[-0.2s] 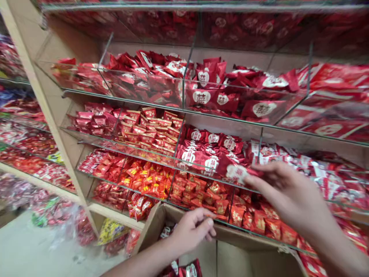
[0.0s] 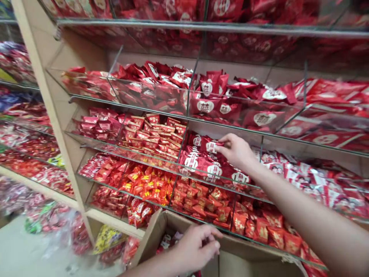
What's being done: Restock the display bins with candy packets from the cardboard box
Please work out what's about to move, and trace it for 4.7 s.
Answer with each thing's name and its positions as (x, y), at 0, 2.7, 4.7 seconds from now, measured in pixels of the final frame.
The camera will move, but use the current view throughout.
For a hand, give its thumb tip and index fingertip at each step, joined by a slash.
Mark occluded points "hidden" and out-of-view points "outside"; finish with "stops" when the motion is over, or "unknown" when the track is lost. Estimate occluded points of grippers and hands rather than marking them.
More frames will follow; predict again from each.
left hand: (217, 244)/(222, 239) outside/(217, 270) (217, 256)/(218, 250)
right hand: (215, 147)/(218, 144) outside (223, 152)/(218, 145)

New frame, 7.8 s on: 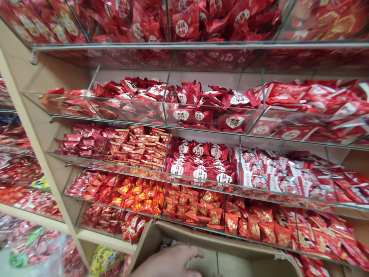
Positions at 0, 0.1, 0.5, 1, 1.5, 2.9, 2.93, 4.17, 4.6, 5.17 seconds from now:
dark red candy packet with white label: hidden outside (218, 232) (217, 230) (189, 150) hidden hidden hidden hidden hidden
left hand: outside/(204, 259) outside/(208, 247) (219, 226)/(217, 215) (207, 230)/(204, 227) (209, 238)/(208, 234) (214, 270)/(223, 263) (214, 271)/(223, 264) outside outside outside/(218, 262)

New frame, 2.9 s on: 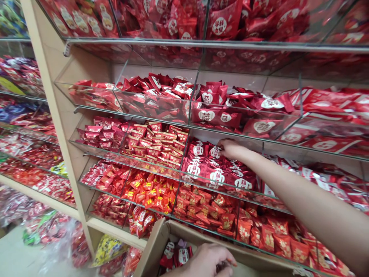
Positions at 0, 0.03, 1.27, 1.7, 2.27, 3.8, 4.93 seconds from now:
dark red candy packet with white label: hidden hidden hidden hidden (228, 276) (236, 173) hidden
left hand: (228, 273)/(237, 267) (228, 274)/(238, 268) outside outside outside/(232, 265) (221, 230)/(224, 229) outside/(214, 273)

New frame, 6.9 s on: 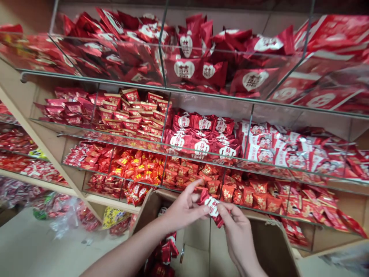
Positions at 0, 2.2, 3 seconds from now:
left hand: (210, 206)/(205, 182) (208, 129)/(209, 124) (209, 126)/(215, 122)

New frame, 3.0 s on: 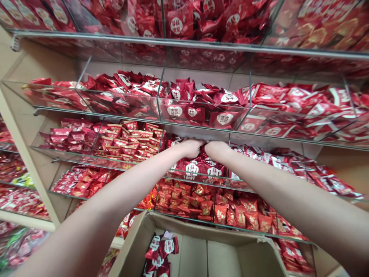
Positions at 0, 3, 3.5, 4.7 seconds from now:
left hand: (200, 150)/(205, 146) (209, 148)/(204, 143) (203, 147)/(202, 141) (218, 207)/(219, 208)

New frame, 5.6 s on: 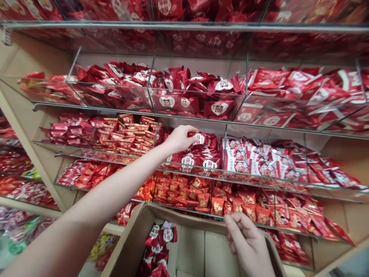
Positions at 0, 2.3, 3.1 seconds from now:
dark red candy packet with white label: (199, 139) (191, 142) (191, 142)
dark red candy packet with white label: hidden (200, 251) (207, 228)
left hand: (200, 139)/(200, 134) (202, 240)/(202, 225) (209, 221)/(210, 215)

